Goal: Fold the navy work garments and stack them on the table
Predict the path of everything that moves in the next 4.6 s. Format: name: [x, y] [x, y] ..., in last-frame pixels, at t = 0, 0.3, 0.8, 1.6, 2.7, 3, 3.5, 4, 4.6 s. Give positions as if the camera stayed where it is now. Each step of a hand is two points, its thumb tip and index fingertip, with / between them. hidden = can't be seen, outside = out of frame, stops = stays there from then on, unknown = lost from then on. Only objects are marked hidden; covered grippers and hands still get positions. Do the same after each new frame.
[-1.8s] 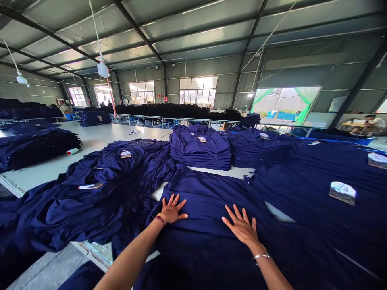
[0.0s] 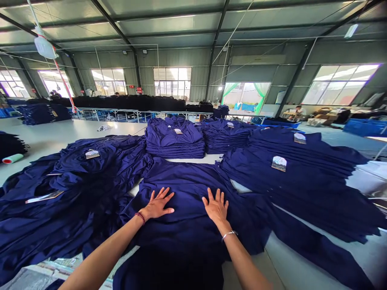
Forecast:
left hand: [174, 211]/[174, 194] [182, 218]/[181, 200] [190, 221]/[186, 204] [283, 250]/[284, 222] [167, 191]/[158, 187] [175, 195]/[168, 189] [151, 195]/[153, 190] [157, 177]/[154, 179] [179, 202]/[180, 193]
right hand: [204, 199]/[209, 190] [216, 199]/[211, 192] [214, 202]/[213, 194] [323, 239]/[319, 235] [244, 233]/[226, 206] [234, 236]/[218, 209] [224, 209]/[220, 207] [225, 192]/[220, 190] [209, 207]/[209, 196]

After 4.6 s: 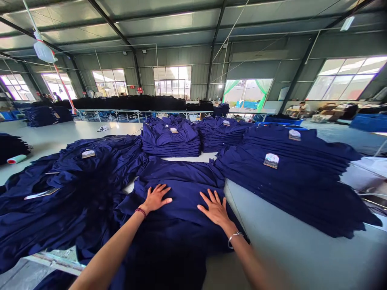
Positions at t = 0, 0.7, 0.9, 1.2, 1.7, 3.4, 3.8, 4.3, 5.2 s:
navy long-sleeve work shirt with hang tag: [180, 209] [187, 210] [183, 212] [181, 216] [181, 214] [182, 206] [183, 197] stops
left hand: [170, 200]/[172, 191] [177, 204]/[175, 192] [169, 207]/[168, 195] [170, 208]/[169, 197] [169, 223]/[172, 210] [161, 203]/[161, 204] [163, 188]/[165, 187] [161, 202]/[170, 194] [151, 200]/[158, 196]
right hand: [200, 204]/[201, 193] [205, 204]/[206, 194] [200, 209]/[200, 198] [198, 211]/[196, 200] [194, 222]/[194, 208] [194, 211]/[195, 215] [202, 193]/[201, 190] [200, 206]/[195, 200] [212, 209]/[210, 198]

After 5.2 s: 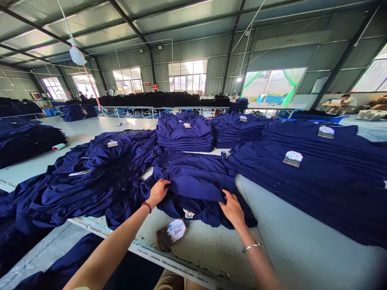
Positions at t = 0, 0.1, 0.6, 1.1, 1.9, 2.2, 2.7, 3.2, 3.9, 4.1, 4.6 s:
left hand: [166, 187]/[171, 184] [166, 183]/[170, 179] [158, 195]/[166, 190] [154, 203]/[166, 197] [184, 198]/[186, 187] [186, 193]/[187, 181] [188, 198]/[188, 188] [184, 199]/[184, 191] [166, 197]/[168, 189] [162, 198]/[164, 192] [144, 189]/[151, 181]
right hand: [223, 201]/[222, 191] [225, 200]/[221, 192] [218, 206]/[220, 200] [226, 216]/[220, 211] [197, 206]/[195, 195] [197, 206]/[198, 191] [197, 199]/[197, 192] [192, 203]/[195, 192] [176, 194]/[174, 187] [170, 200]/[168, 193] [161, 194]/[161, 187]

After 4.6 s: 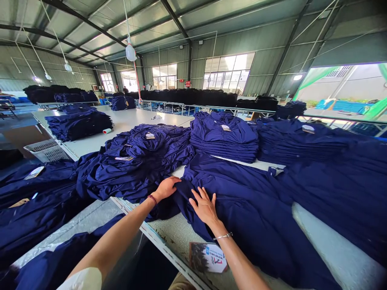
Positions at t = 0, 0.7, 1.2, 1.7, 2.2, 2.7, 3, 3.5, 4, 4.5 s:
navy long-sleeve work shirt with hang tag: [237, 208] [235, 207] [233, 204] [232, 204] [232, 204] [233, 205] [233, 204] [234, 213] [230, 211] [226, 205]
left hand: [174, 188]/[182, 181] [185, 192]/[195, 183] [214, 215]/[217, 201] [224, 239]/[227, 213] [205, 222]/[224, 222] [205, 249]/[217, 224] [200, 230]/[215, 228] [221, 222]/[225, 216] [227, 204]/[227, 197] [230, 194]/[230, 178]
right hand: [191, 199]/[192, 190] [203, 199]/[199, 193] [244, 217]/[241, 207] [237, 223]/[237, 211] [252, 248]/[238, 229] [246, 264]/[239, 236] [255, 260]/[237, 236] [243, 233]/[237, 221] [238, 212]/[234, 208] [238, 180]/[236, 179]

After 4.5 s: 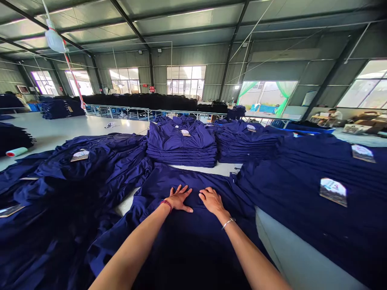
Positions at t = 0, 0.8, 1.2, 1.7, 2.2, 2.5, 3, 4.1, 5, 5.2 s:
navy long-sleeve work shirt with hang tag: [190, 230] [190, 220] [191, 220] [188, 248] outside [195, 288] outside [204, 263] [195, 261] [199, 261]
left hand: [194, 215]/[193, 191] [188, 174]/[189, 171] [188, 184]/[191, 185] [176, 191]/[182, 188] [160, 276]/[178, 264] outside [180, 255]/[183, 233] [194, 240]/[191, 219] outside/[185, 270] outside/[184, 271]
right hand: [201, 193]/[199, 191] [204, 186]/[204, 181] [210, 188]/[207, 175] [219, 195]/[215, 194] outside/[231, 283] outside [211, 266]/[208, 249] [226, 236]/[231, 221] [203, 261]/[204, 238] [198, 277]/[200, 249]

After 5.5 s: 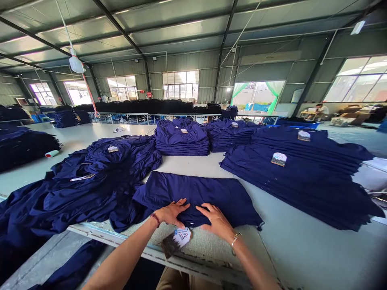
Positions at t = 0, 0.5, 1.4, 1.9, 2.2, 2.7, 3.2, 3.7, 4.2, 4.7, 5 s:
left hand: [183, 230]/[190, 205] [186, 227]/[191, 206] [184, 164]/[188, 165] [187, 170]/[190, 170] [189, 179]/[189, 178] [193, 188]/[193, 179] [192, 188]/[191, 179] [192, 188]/[190, 179] [187, 189]/[187, 182] [165, 183]/[164, 174] [162, 187]/[160, 175]
right hand: [204, 227]/[196, 208] [208, 213]/[199, 204] [209, 167]/[205, 162] unknown

